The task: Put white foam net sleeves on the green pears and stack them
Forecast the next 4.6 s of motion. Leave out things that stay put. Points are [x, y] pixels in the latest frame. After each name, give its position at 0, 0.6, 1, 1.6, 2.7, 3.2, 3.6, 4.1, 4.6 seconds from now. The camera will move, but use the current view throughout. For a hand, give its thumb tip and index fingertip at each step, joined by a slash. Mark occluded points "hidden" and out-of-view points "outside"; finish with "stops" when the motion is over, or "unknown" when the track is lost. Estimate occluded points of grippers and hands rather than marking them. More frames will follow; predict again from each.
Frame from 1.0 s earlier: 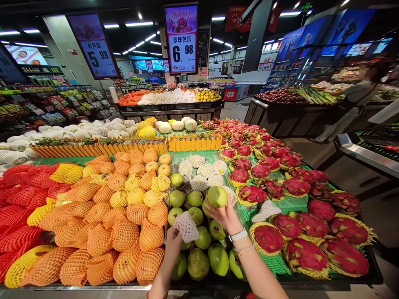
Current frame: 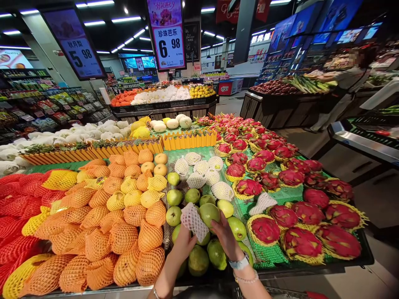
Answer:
green pear: [209, 214] [203, 220] [197, 220] [198, 225] [192, 223] [207, 249] [201, 233] [207, 228] [205, 233]
white foam net sleeve: [194, 221] [195, 224] [191, 222] [196, 224] [191, 222] [207, 249] [200, 233] [207, 228] [205, 233]
left hand: [198, 233]/[198, 218] [205, 234]/[198, 212] [201, 230]/[193, 211] [201, 233]/[194, 216] [196, 225]/[187, 212] [212, 261]/[209, 230] [206, 244]/[199, 220] [192, 236]/[184, 207] [209, 248]/[204, 218]
right hand: [210, 218]/[211, 207] [198, 238]/[205, 206] [200, 230]/[203, 216] [209, 216]/[208, 218] [204, 227]/[203, 222] unknown

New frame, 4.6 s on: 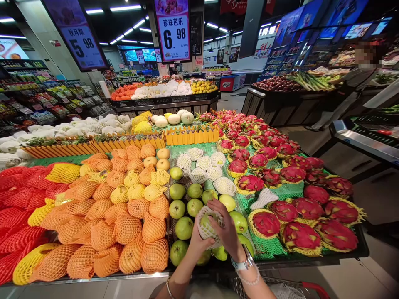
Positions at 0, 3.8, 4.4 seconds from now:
green pear: [209, 225] [203, 149] [207, 150]
white foam net sleeve: [209, 225] [203, 149] [207, 150]
left hand: [213, 239]/[207, 211] [136, 231]/[139, 229] [162, 210]/[161, 209]
right hand: [209, 217]/[208, 201] [208, 147]/[211, 143] [267, 195]/[270, 194]

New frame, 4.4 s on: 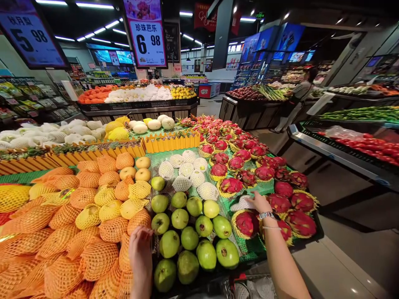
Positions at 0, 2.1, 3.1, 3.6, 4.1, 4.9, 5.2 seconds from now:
white foam net sleeve: [244, 203] [193, 248] [198, 244] [185, 244] [188, 247] [186, 250] [167, 243]
left hand: [142, 232]/[142, 229] [180, 237]/[185, 238] [188, 253]/[186, 247] [173, 245]/[176, 235] [183, 244]/[184, 238] [190, 262]/[191, 244] [172, 252]/[165, 233]
right hand: [247, 197]/[249, 195] [200, 234]/[197, 234] [209, 230]/[205, 225] [209, 230]/[210, 219] [195, 247]/[188, 243] [187, 251]/[187, 233] [191, 212]/[192, 201]

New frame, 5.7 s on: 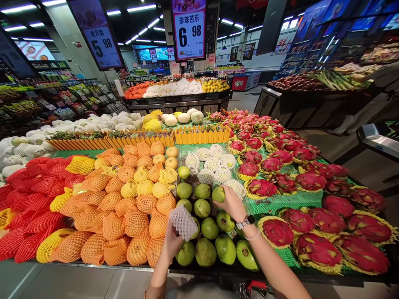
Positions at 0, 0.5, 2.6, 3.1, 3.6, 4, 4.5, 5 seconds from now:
white foam net sleeve: [183, 223] [204, 220] [212, 232] [212, 234] [210, 231] [210, 228] [211, 229] [201, 214]
green pear: [218, 194] [217, 211] [212, 235] [214, 238] [212, 233] [211, 230] [209, 230] [202, 214]
left hand: [187, 229]/[179, 213] [205, 231]/[199, 207] [206, 222]/[206, 222] [203, 214]/[201, 221] [204, 221]/[201, 225] [196, 216]/[200, 212] [214, 261]/[209, 212] [200, 217]/[193, 207]
right hand: [215, 200]/[219, 186] [222, 210]/[219, 202] [223, 223]/[214, 214] [220, 230]/[214, 222] [224, 221]/[214, 223] [225, 223]/[215, 222] [219, 239]/[213, 218] [205, 229]/[209, 206]

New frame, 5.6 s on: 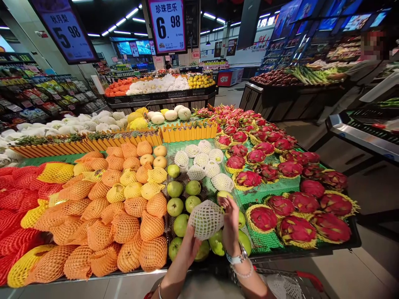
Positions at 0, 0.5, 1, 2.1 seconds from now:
white foam net sleeve: [206, 219] [199, 224] [198, 230] [210, 229]
green pear: [206, 219] [199, 224] [200, 230] [210, 229]
left hand: [190, 221]/[200, 213] [175, 214]/[195, 208] [183, 217]/[198, 219] [217, 250]/[207, 218]
right hand: [224, 213]/[223, 198] [204, 232]/[202, 214] [201, 226]/[196, 215] unknown

